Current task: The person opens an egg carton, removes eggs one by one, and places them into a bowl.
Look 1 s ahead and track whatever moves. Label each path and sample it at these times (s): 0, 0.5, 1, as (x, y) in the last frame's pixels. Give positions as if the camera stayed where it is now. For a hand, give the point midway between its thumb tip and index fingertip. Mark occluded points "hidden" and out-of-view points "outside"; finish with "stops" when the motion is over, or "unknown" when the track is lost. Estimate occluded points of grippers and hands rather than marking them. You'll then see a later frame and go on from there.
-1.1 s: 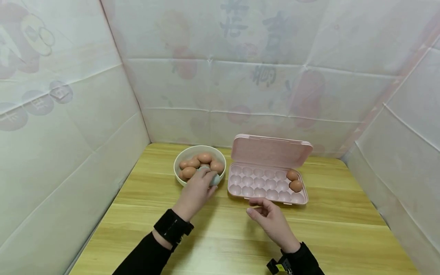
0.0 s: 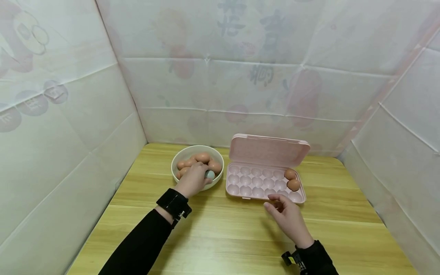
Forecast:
right hand: (264, 203) (276, 198) (295, 189)

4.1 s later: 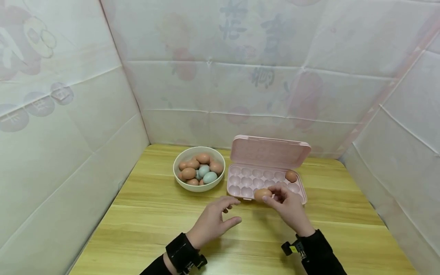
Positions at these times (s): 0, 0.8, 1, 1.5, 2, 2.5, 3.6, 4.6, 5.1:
brown egg: (262, 196) (246, 208) (243, 208) (226, 203) (203, 184) (199, 179) stops
left hand: (238, 214) (242, 211) (239, 211) (224, 204) (201, 186) (199, 180) (197, 180) (204, 192) (217, 210)
right hand: (263, 196) (238, 210) (237, 211) (243, 213) (254, 215) (263, 212) (275, 207) (290, 189) (289, 172)

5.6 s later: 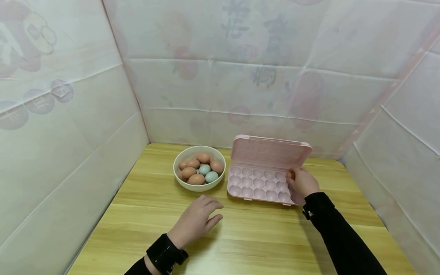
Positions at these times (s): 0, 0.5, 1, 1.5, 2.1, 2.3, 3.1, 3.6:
brown egg: (290, 176) (289, 176) (288, 176) (246, 201) (231, 207) (228, 207) (191, 153) (194, 153)
left hand: (220, 215) (221, 217) (222, 217) (232, 214) (232, 213) (226, 209) (188, 153) (189, 153)
right hand: (287, 178) (290, 176) (286, 176) (246, 200) (227, 208) (227, 209) (264, 207) (272, 206)

